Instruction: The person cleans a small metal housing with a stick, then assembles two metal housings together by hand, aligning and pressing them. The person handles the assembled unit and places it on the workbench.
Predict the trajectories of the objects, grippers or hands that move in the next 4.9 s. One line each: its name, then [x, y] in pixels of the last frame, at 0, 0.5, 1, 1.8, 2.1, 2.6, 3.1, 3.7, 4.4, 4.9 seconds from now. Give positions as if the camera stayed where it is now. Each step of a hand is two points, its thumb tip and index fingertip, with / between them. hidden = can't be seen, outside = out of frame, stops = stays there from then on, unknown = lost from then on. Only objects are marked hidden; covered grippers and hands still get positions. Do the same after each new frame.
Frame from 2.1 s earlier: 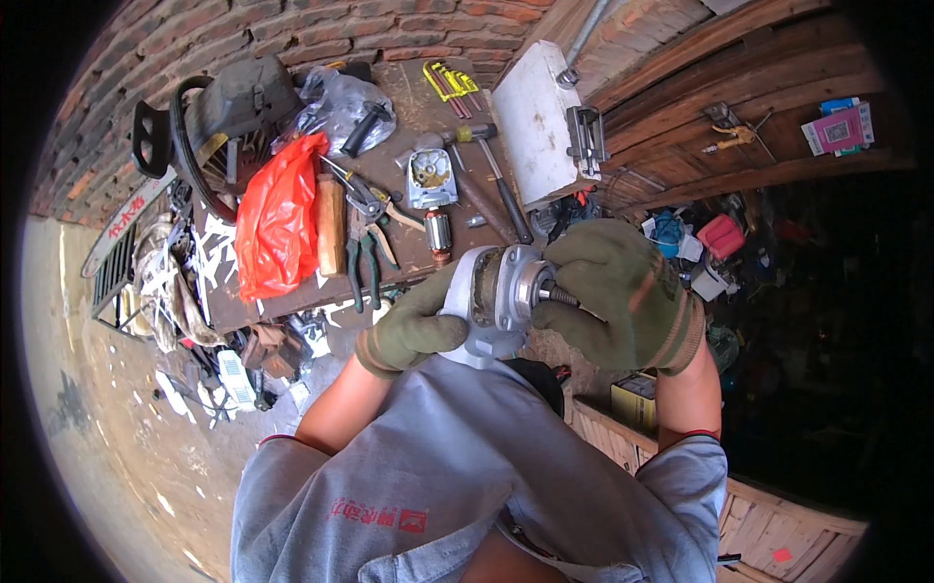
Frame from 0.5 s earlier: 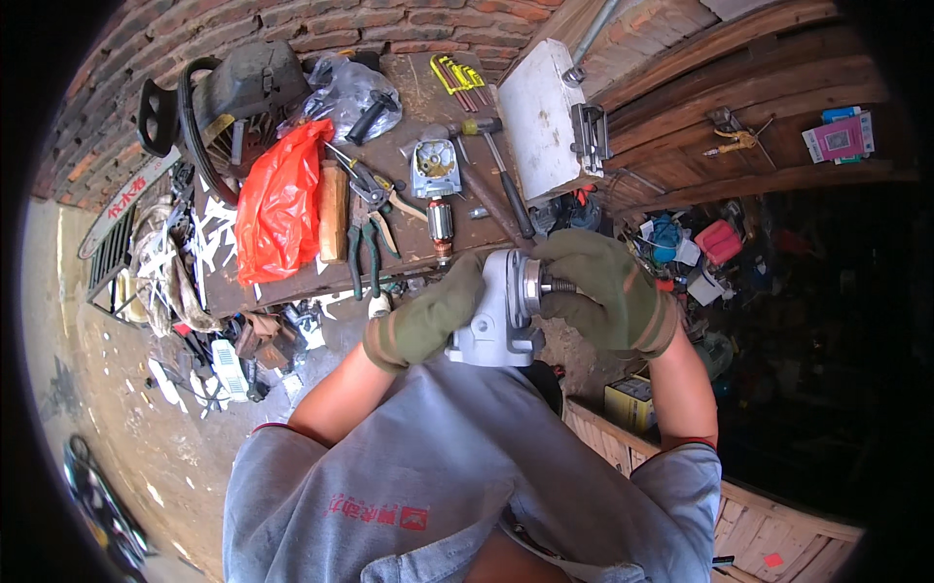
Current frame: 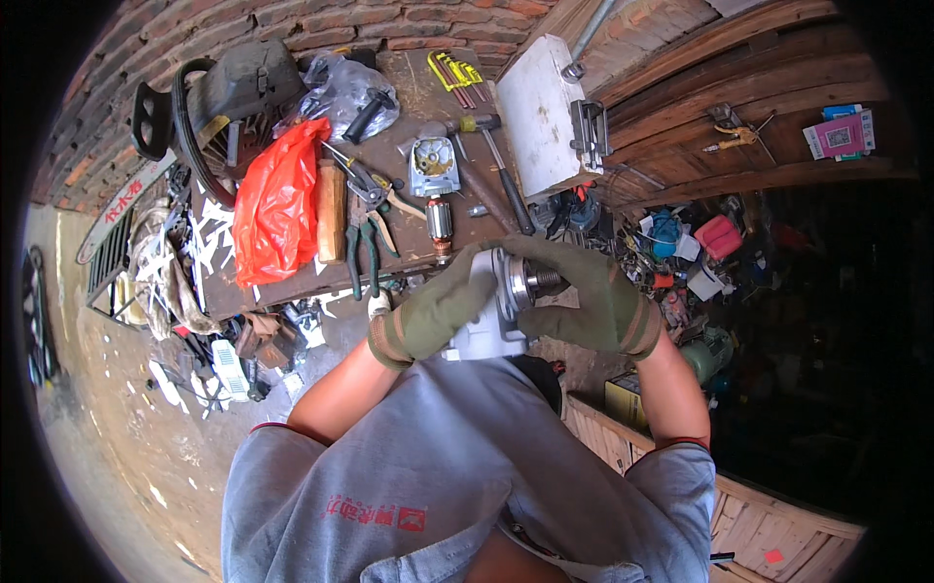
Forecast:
silver metal gear housing: [485, 313] [493, 300] [487, 305] [502, 308] [497, 309] [490, 305] [491, 296] [491, 301] [507, 318] [526, 311]
metal bearing cover with threaded spindle: [522, 284] [521, 282] [522, 278] [524, 285] [525, 293] [517, 273] [503, 248] [506, 259] [537, 293] [552, 275]
left hand: [502, 291]/[522, 250] [524, 345]/[522, 236] [506, 248]/[529, 239] [510, 255]/[524, 228] [511, 255]/[525, 235] [491, 242]/[530, 256] [482, 224]/[529, 240] [476, 225]/[531, 244] [516, 258]/[535, 248] [496, 246]/[536, 238]
right hand: [526, 315]/[514, 248] [518, 309]/[513, 244] [527, 298]/[520, 227] [530, 256]/[530, 247] [528, 260]/[526, 249] [540, 257]/[542, 248] [514, 228]/[525, 235] [519, 240]/[516, 225] [544, 260]/[545, 260] [557, 244]/[542, 245]

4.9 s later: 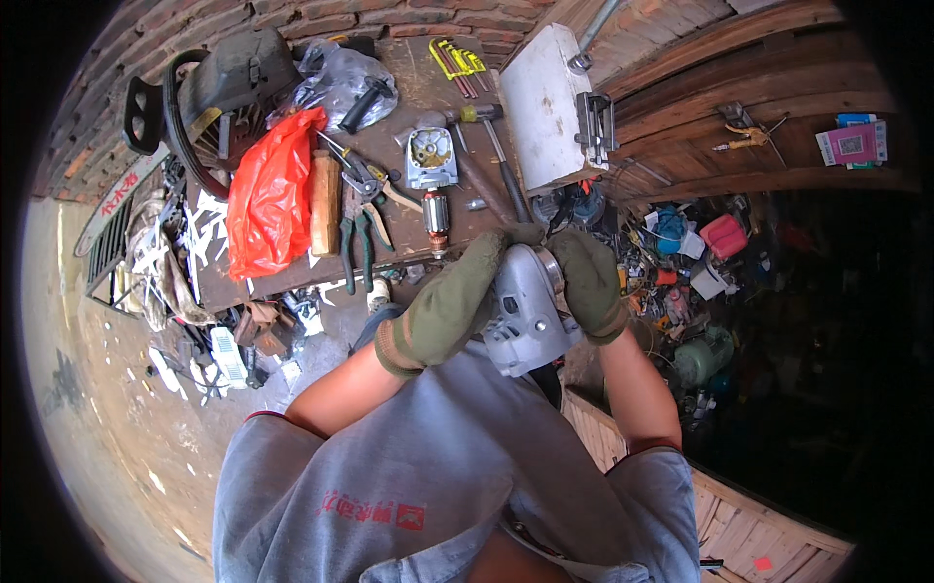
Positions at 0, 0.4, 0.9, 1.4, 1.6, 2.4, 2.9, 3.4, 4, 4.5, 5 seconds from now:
silver metal gear housing: [521, 313] [484, 312] [470, 330] [464, 312] [459, 308] [434, 290] [477, 307] [466, 324] [449, 333] [449, 333] [469, 321]
metal bearing cover with threaded spindle: [550, 275] [513, 288] [496, 308] [484, 284] [477, 275] [448, 243] [490, 275] [488, 278] [472, 277] [467, 303] [470, 299]
left hand: [490, 247]/[534, 238] [500, 278]/[513, 240] [486, 270]/[516, 256] [464, 253]/[489, 250] [454, 246]/[487, 245] [402, 210]/[462, 217] [420, 231]/[506, 230] [485, 262]/[523, 249] [466, 277]/[496, 261] [454, 252]/[489, 233] [443, 234]/[496, 238]
right hand: [556, 244]/[540, 244] [529, 250]/[518, 247] [509, 284]/[502, 260] [488, 260]/[499, 261] [492, 250]/[512, 262] [562, 252]/[563, 223] [542, 264]/[546, 249] [482, 297]/[508, 296] [463, 292]/[478, 286] [469, 266]/[477, 258] [520, 259]/[507, 248]

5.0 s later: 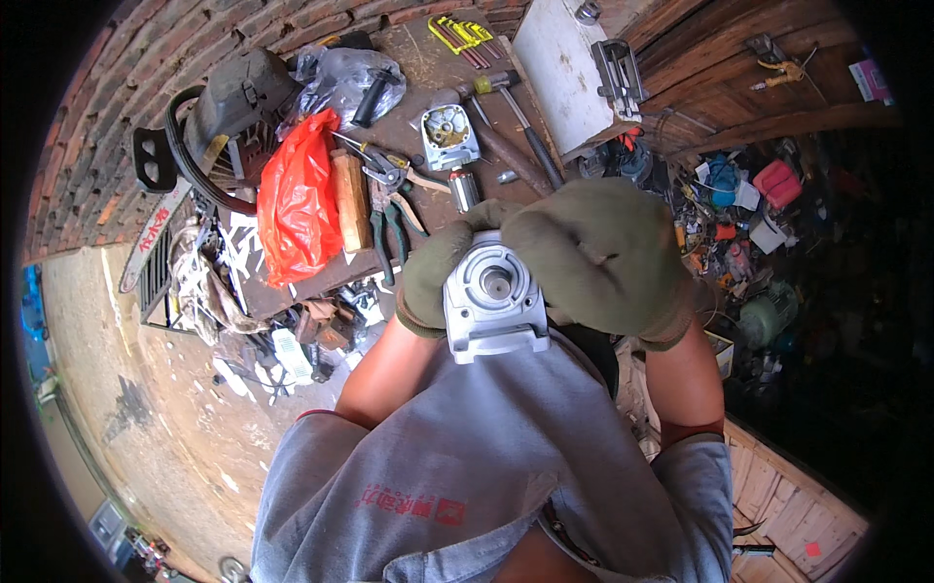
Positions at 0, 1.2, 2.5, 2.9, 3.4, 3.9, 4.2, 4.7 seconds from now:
silver metal gear housing: [495, 306] [507, 289] [508, 293] [513, 298] [497, 304] stops
metal bearing cover with threaded spindle: [495, 283] [545, 283] [538, 261] [542, 266] [498, 282] [521, 290] [528, 286] [518, 283]
left hand: [454, 218]/[517, 213] [451, 366]/[544, 211] [448, 194]/[537, 220] [493, 203]/[552, 221] [460, 220]/[526, 236] [379, 216]/[561, 219] [390, 215]/[554, 221] [390, 199]/[553, 209]
right hand: [528, 238]/[513, 226] [514, 318]/[554, 243] [522, 269]/[569, 264] [538, 276]/[578, 274] [626, 247]/[608, 242] [553, 334]/[550, 245] [522, 309]/[525, 241] [547, 311]/[513, 239]

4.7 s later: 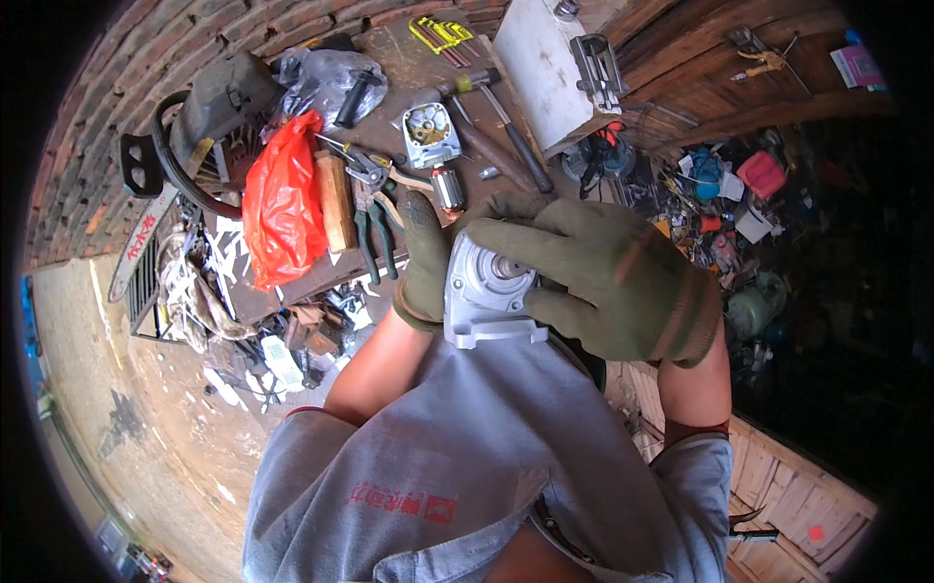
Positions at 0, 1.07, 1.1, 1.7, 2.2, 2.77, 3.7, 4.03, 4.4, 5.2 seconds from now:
silver metal gear housing: [485, 299] [485, 293] [485, 293] [479, 298] [478, 300] [482, 303] [479, 299] [486, 296] [501, 280] [485, 289]
metal bearing cover with threaded spindle: [501, 271] [516, 264] [516, 264] [484, 275] [476, 278] [483, 282] [479, 279] [489, 278] [542, 291] [518, 256]
left hand: [371, 195]/[533, 198] [439, 188]/[537, 208] [449, 192]/[535, 210] [431, 202]/[507, 210] [419, 216]/[501, 222] [443, 233]/[507, 231] [410, 214]/[498, 224] [420, 255]/[510, 213] [547, 347]/[549, 222] [496, 229]/[525, 215]
right hand: [531, 298]/[493, 227] [518, 298]/[524, 216] [520, 298]/[525, 216] [542, 255]/[513, 209] [554, 249]/[527, 212] [556, 253]/[530, 221] [551, 261]/[526, 223] [541, 281]/[536, 214] [531, 338]/[558, 239] [531, 296]/[549, 233]

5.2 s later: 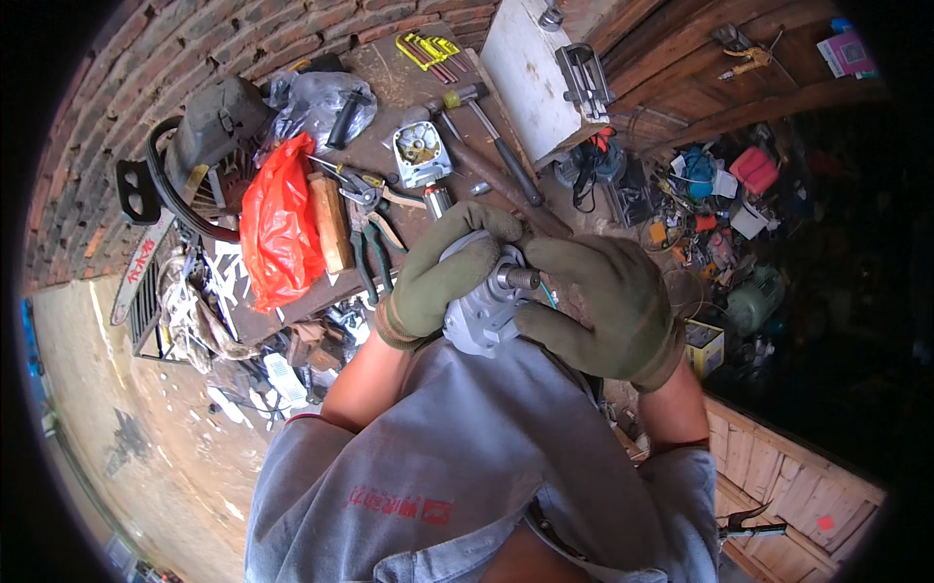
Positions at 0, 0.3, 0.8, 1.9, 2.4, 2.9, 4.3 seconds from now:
silver metal gear housing: [479, 309] [480, 319] [484, 308] [517, 295] [548, 300] [527, 314] [499, 262]
metal bearing cover with threaded spindle: [509, 277] [506, 289] [498, 280] [512, 247] [542, 255] [534, 262] hidden
left hand: [487, 252]/[515, 233] [494, 252]/[520, 242] [487, 237]/[513, 231] [490, 219]/[534, 225] [516, 230]/[552, 236] [499, 227]/[555, 230] [465, 247]/[507, 242]
right hand: [524, 314]/[539, 253] [513, 300]/[539, 268] [496, 260]/[525, 251] [508, 227]/[500, 228] [535, 239]/[520, 231] [540, 233]/[535, 232] [544, 236]/[536, 219]

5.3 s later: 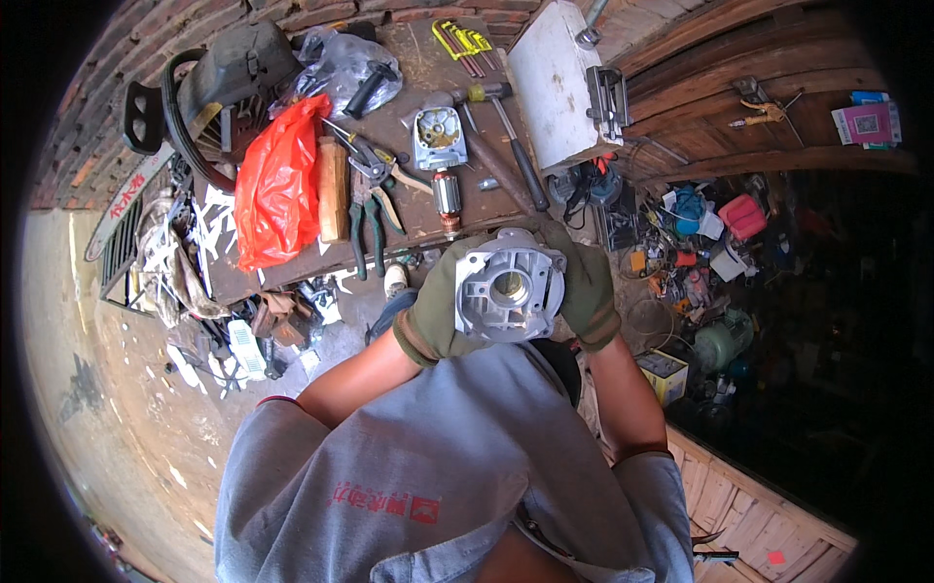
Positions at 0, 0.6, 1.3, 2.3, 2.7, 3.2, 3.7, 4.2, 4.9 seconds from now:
silver metal gear housing: [508, 289] [503, 307] [546, 347] [468, 260] [443, 240] [432, 243] [429, 241] [439, 233] [420, 241]
metal bearing cover with threaded spindle: [514, 238] [537, 285] [547, 312] [479, 227] [456, 214] [450, 228] [448, 227] [469, 240] [436, 230]
left hand: [491, 268]/[532, 258] [504, 257]/[536, 254] [571, 327]/[542, 285] [494, 246]/[484, 202] [469, 240]/[450, 189] [456, 258]/[439, 200] [458, 264]/[430, 189] [451, 259]/[409, 191] [461, 276]/[422, 189]
right hand: [551, 233]/[526, 233] [548, 268]/[538, 256] [547, 297]/[531, 286] [491, 222]/[483, 201] [462, 188]/[457, 188] [453, 204]/[452, 202] [456, 204]/[457, 205] [483, 219]/[476, 209] [434, 210]/[453, 225]

